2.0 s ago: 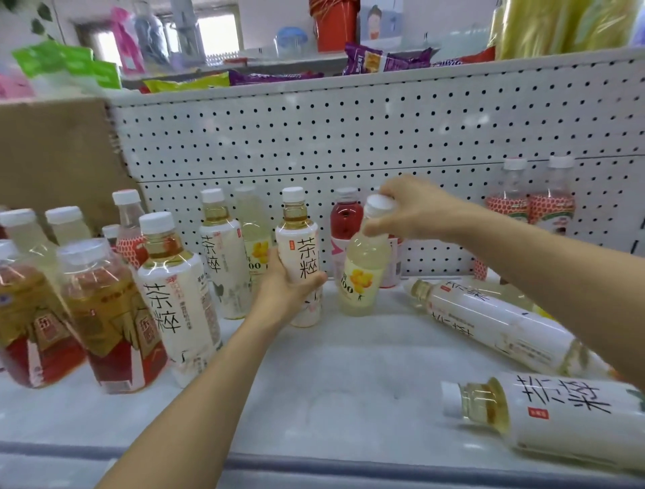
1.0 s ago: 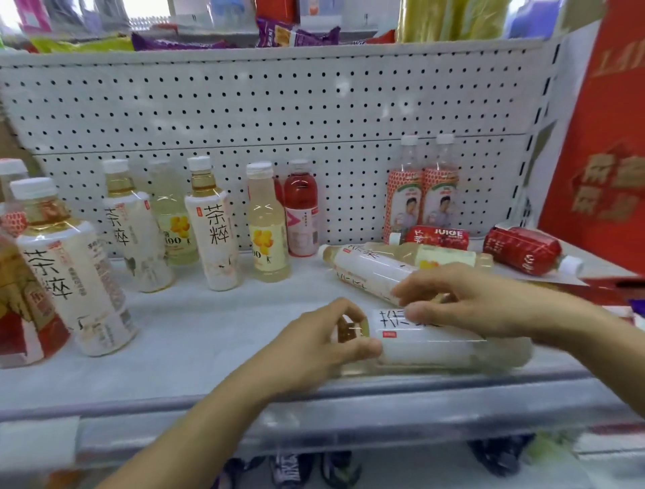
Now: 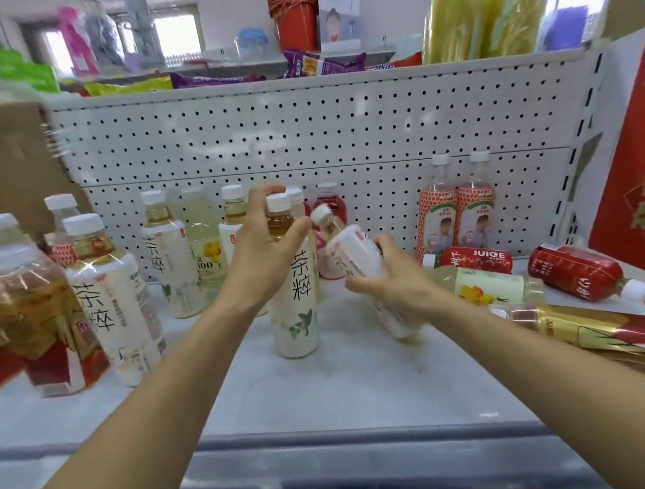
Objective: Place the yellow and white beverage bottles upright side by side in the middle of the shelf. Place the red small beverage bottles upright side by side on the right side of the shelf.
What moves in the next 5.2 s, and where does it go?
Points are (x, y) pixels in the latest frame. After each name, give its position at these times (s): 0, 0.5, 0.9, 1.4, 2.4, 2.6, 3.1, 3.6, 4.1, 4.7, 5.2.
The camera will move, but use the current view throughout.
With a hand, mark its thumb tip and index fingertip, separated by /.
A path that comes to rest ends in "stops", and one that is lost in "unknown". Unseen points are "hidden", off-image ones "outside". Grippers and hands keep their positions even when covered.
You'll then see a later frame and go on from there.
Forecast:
white tea bottle with floral print: (363, 269) (346, 261) stops
gold and red energy drink bottle: (577, 331) (577, 331) (601, 344) (472, 311) (402, 247) stops
pale yellow C100 bottle: (482, 288) (482, 288) (482, 288) (482, 288) (594, 270) (599, 271) (595, 262) (538, 247) stops
small red hawthorn juice bottle: (472, 260) (472, 260) (472, 260) (472, 260) (472, 260) (486, 270) (505, 300) (468, 304) (494, 319) (516, 318) (505, 340)
small red hawthorn juice bottle: (580, 273) (580, 273) (580, 273) (580, 273) (580, 273) (580, 273) (576, 271) (572, 269) (612, 299) (608, 322) (611, 329)
left hand: (307, 217)/(286, 188) (305, 228)/(259, 186) (520, 327)/(475, 292) (517, 300)/(439, 274) (457, 272)/(481, 204) (463, 281)/(465, 229) (510, 331)/(486, 271) (490, 333)/(450, 280) (512, 340)/(476, 276) (567, 337)/(506, 275) (560, 334)/(467, 297)
right hand: (344, 283)/(366, 256) (360, 297)/(372, 255) (602, 380)/(590, 322) (508, 317)/(472, 290) (569, 291)/(593, 253) (574, 297)/(598, 253) (559, 284)/(588, 246) (593, 293)/(593, 252) (634, 276)/(620, 257) (588, 348)/(607, 276) (596, 340)/(613, 287)

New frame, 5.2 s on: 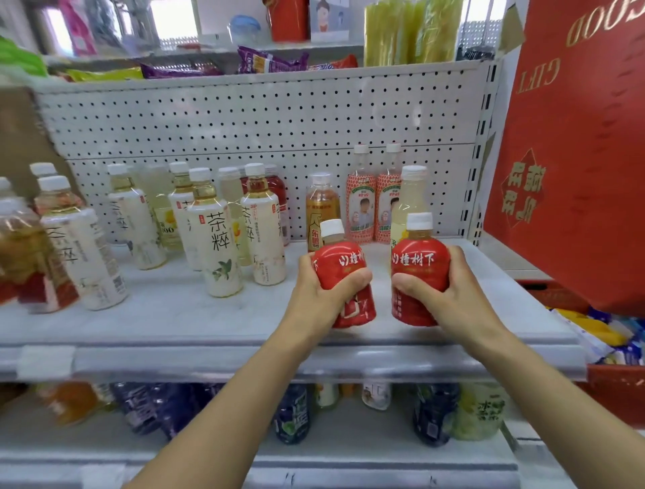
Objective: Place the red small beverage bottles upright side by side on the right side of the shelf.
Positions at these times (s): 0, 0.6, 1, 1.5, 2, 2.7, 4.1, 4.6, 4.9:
small red hawthorn juice bottle: (343, 276) (32, 357) outside outside outside outside stops
small red hawthorn juice bottle: (419, 272) (183, 313) outside outside outside outside outside stops
gold and red energy drink bottle: (5, 267) (5, 267) (5, 267) (5, 267) (5, 267) (5, 267) outside outside outside
gold and red energy drink bottle: (32, 257) (32, 257) (32, 257) (32, 257) (32, 257) (32, 257) (31, 255) outside outside
left hand: (369, 269)/(329, 249) (63, 336)/(71, 307) outside outside outside outside outside outside outside
right hand: (395, 275)/(423, 243) (139, 320)/(186, 275) outside outside outside outside outside/(37, 232) outside outside

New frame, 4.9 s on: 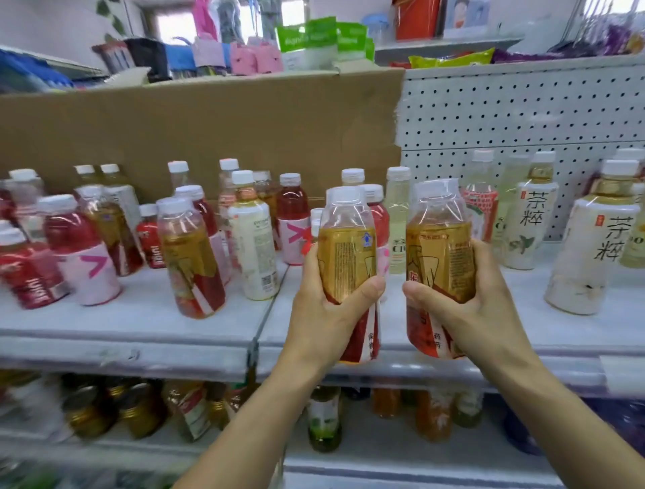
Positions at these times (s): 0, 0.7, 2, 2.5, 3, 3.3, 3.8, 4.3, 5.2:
gold and red energy drink bottle: (349, 274) (91, 330) (174, 260) (132, 252) (114, 247) (114, 257) stops
gold and red energy drink bottle: (440, 270) (202, 311) (207, 268) (149, 261) (153, 268) stops
white tea bottle with green leaf print: (253, 238) (253, 238) (253, 238) (253, 238) (254, 239) (262, 250) (277, 260) (301, 265) (417, 249)
pink V vitamin drink bottle: (207, 232) (207, 232) (207, 232) (207, 232) (207, 232) (207, 232) (203, 243) (238, 259) (366, 275)
left hand: (386, 278)/(346, 236) (86, 330)/(76, 298) (165, 261)/(136, 218) (112, 251)/(86, 219) (105, 247)/(66, 212) (107, 225)/(61, 189) (203, 207)/(208, 196) (249, 208)/(253, 199) (390, 211)/(391, 190)
right hand: (406, 285)/(441, 238) (140, 336)/(217, 268) (164, 287)/(213, 242) (108, 277)/(164, 233) (221, 234)/(271, 207) (230, 253)/(258, 230) (242, 263)/(277, 232) (268, 272)/(299, 241) (379, 249)/(419, 228)

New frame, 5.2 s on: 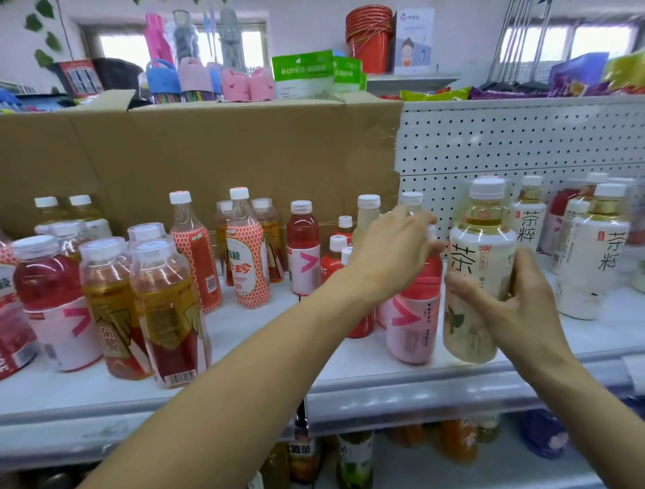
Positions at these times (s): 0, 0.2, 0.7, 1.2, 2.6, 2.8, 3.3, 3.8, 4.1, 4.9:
white tea bottle with green leaf print: (478, 274) (480, 276) (469, 289) (297, 308) (163, 326) (138, 340) (143, 375) (266, 330) (334, 333) outside
pink V vitamin drink bottle: (414, 302) (419, 300) (420, 286) stops
pink V vitamin drink bottle: (303, 249) (303, 249) (303, 249) (303, 249) (273, 282) (269, 294) (279, 311) (458, 303) (519, 327) outside
left hand: (441, 237)/(433, 216) (445, 235)/(437, 213) (405, 255)/(400, 221) (323, 352)/(301, 279) (204, 359)/(161, 288) (182, 365)/(135, 296) (176, 390)/(147, 319) (293, 343)/(268, 292) (355, 358)/(335, 293) outside
right hand: (452, 278)/(477, 254) (454, 278)/(478, 253) (441, 287)/(470, 259) (278, 315)/(294, 278) (248, 234)/(264, 227) (238, 243)/(257, 238) (242, 294)/(268, 256) (424, 270)/(458, 241) (488, 290)/(530, 271) outside

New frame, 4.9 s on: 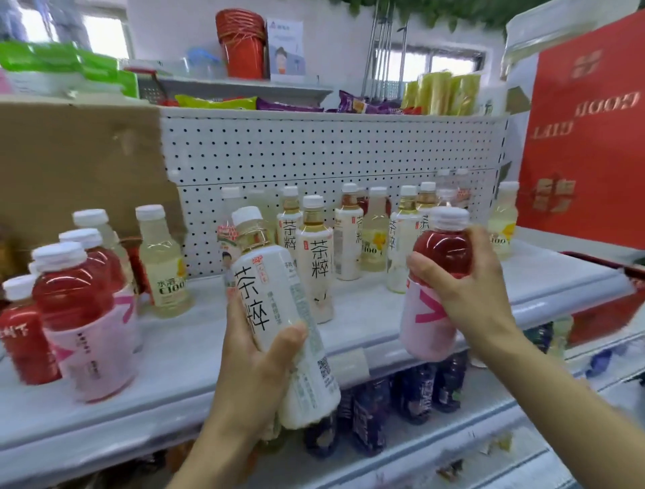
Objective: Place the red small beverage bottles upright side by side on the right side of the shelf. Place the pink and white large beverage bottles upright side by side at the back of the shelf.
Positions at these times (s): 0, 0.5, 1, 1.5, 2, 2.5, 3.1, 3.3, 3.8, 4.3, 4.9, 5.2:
white tea bottle with green leaf print: (283, 321) (259, 314) (235, 317) (139, 377) outside hidden hidden outside outside hidden outside outside
pink V vitamin drink bottle: (436, 285) (388, 261) (389, 261) (389, 261) hidden hidden hidden hidden hidden hidden hidden hidden
white tea bottle with floral print: (315, 260) (315, 260) (316, 260) (267, 285) outside hidden hidden hidden hidden outside outside outside
left hand: (307, 332)/(272, 276) (276, 313)/(246, 281) (252, 318)/(225, 288) (160, 369)/(127, 330) outside unknown
right hand: (411, 255)/(438, 232) (363, 242)/(392, 219) (289, 276)/(332, 224) (235, 303)/(270, 231) outside unknown

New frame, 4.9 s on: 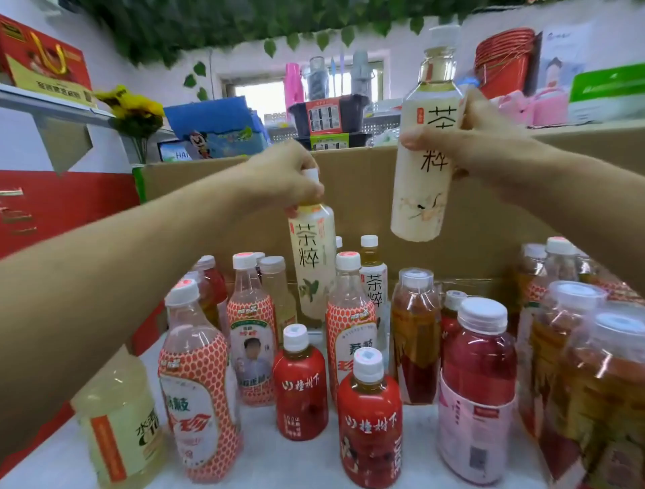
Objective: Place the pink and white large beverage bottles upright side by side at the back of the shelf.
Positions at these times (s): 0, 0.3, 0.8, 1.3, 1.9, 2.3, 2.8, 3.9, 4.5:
white tea bottle with green leaf print: (313, 252) (318, 298) stops
white tea bottle with floral print: (427, 139) (419, 164) (394, 167) (385, 201) (380, 297) stops
pink lychee soda bottle with portrait label: (252, 333) (252, 333) (252, 333) (252, 333) (252, 333) (249, 333) (236, 311) (333, 474) hidden
pink and white lychee soda bottle: (351, 323) (351, 323) (351, 323) (351, 323) (351, 323) (350, 328) (352, 314) (550, 477) hidden
left hand: (323, 187)/(318, 186) (324, 254)/(323, 249) (406, 202)/(395, 164) (372, 222)/(368, 195) (283, 264)/(277, 249) (254, 288)/(254, 283) (252, 262)/(253, 264) (348, 220)/(377, 269) unknown
right hand: (396, 133)/(422, 112) (396, 163)/(411, 137) (377, 159)/(393, 139) (370, 132)/(385, 138) (363, 262)/(371, 259) (329, 243)/(350, 235) (333, 266)/(335, 267) (533, 223)/(504, 280) unknown

